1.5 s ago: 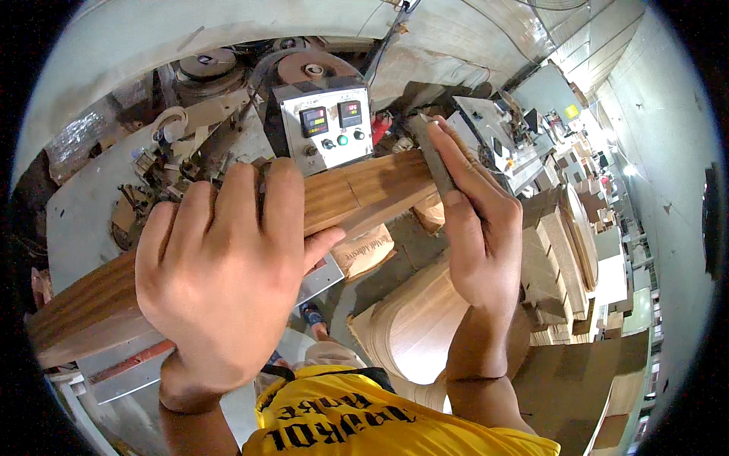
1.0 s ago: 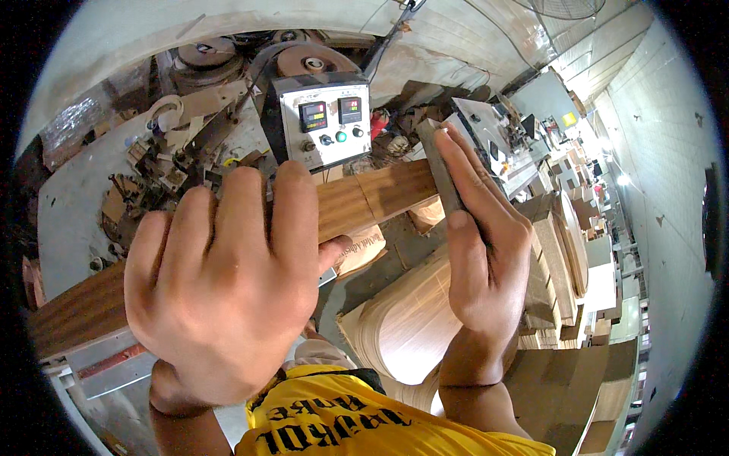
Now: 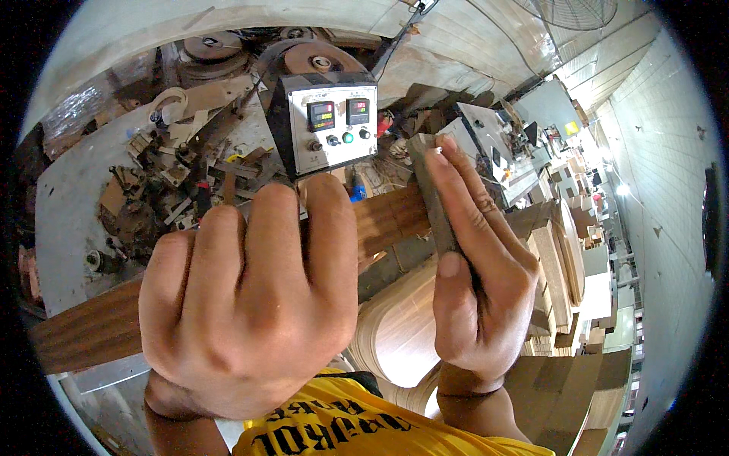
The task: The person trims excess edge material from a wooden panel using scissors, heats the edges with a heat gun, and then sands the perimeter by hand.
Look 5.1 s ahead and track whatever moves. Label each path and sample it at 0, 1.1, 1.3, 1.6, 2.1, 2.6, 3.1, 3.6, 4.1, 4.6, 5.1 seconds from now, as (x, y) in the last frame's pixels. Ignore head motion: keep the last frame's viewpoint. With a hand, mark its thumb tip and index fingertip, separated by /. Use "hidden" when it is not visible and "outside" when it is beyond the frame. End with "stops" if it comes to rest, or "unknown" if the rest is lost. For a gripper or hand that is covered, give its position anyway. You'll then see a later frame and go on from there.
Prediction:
oval wooden panel: (302, 253) (277, 275) (279, 291) (300, 298) (301, 313) (266, 270) (319, 254) (324, 240) (316, 257) (301, 275) (301, 272)
flat grey sanding block: (439, 211) (469, 193) (429, 226) (433, 236) (416, 250) (459, 185) (454, 216) (435, 220) (424, 231) (418, 241) (405, 248)
left hand: (370, 250)/(290, 198) (353, 273)/(311, 221) (368, 289)/(310, 229) (384, 297)/(314, 238) (317, 278)/(315, 248) (343, 261)/(302, 201) (354, 272)/(299, 205) (366, 268)/(289, 191) (346, 270)/(291, 202) (320, 265)/(304, 193) (313, 247)/(313, 186)
right hand: (454, 248)/(445, 167) (478, 229)/(476, 164) (464, 257)/(451, 173) (459, 280)/(437, 190) (444, 297)/(421, 200) (478, 223)/(469, 154) (463, 261)/(463, 163) (450, 267)/(438, 158) (447, 283)/(426, 180) (437, 293)/(415, 196) (433, 308)/(405, 212)

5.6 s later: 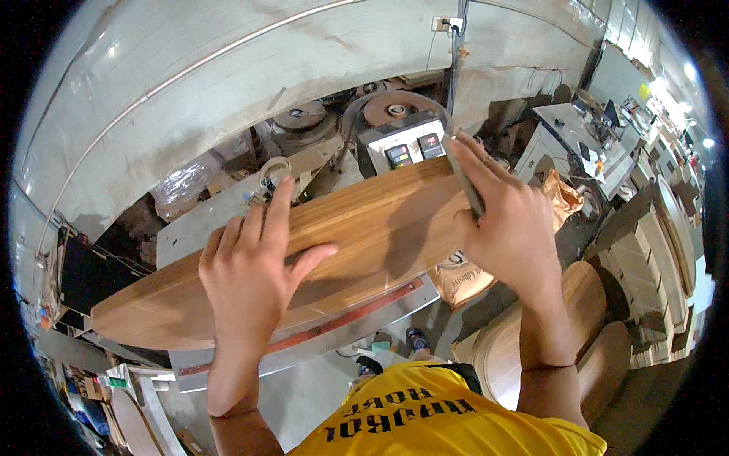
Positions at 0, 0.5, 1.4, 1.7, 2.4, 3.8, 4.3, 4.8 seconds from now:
oval wooden panel: (325, 242) (320, 248) (340, 275) (343, 278) (343, 271) (332, 250) (316, 257) (318, 253)
flat grey sanding block: (465, 180) (372, 218) (451, 229) (439, 244) (404, 245) (418, 228) (409, 205) (336, 210)
left hand: (331, 253)/(293, 180) (332, 258)/(267, 186) (353, 295)/(302, 235) (350, 296)/(307, 239) (377, 268)/(343, 216) (341, 226)/(344, 165) (328, 246)/(275, 170) (330, 250)/(229, 161)
right hand: (477, 209)/(458, 144) (386, 266)/(365, 191) (475, 265)/(442, 191) (462, 284)/(424, 206) (436, 293)/(397, 223) (435, 279)/(401, 197) (417, 242)/(390, 169) (354, 260)/(337, 189)

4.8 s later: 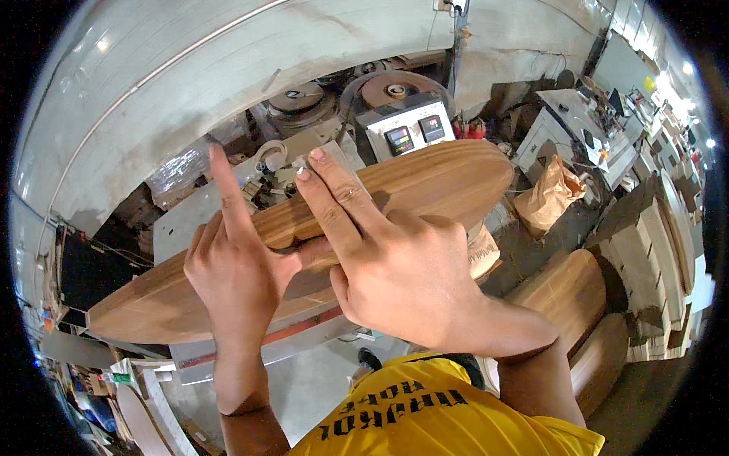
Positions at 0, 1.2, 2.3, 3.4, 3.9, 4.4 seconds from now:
oval wooden panel: (313, 245) (345, 299) (385, 255) (317, 258) (285, 335) (324, 309)
flat grey sanding block: (333, 199) (489, 256) (526, 198) (454, 304) (438, 236) (426, 228)
left hand: (327, 240)/(215, 149) (362, 312)/(301, 287) (328, 255)/(267, 223) (136, 260)/(121, 230) (90, 269)/(85, 252) (109, 291)/(106, 272)
right hand: (352, 253)/(333, 177) (501, 288)/(490, 201) (532, 222)/(526, 203) (441, 298)/(445, 302) (436, 249)/(437, 253) (451, 283)/(452, 289)

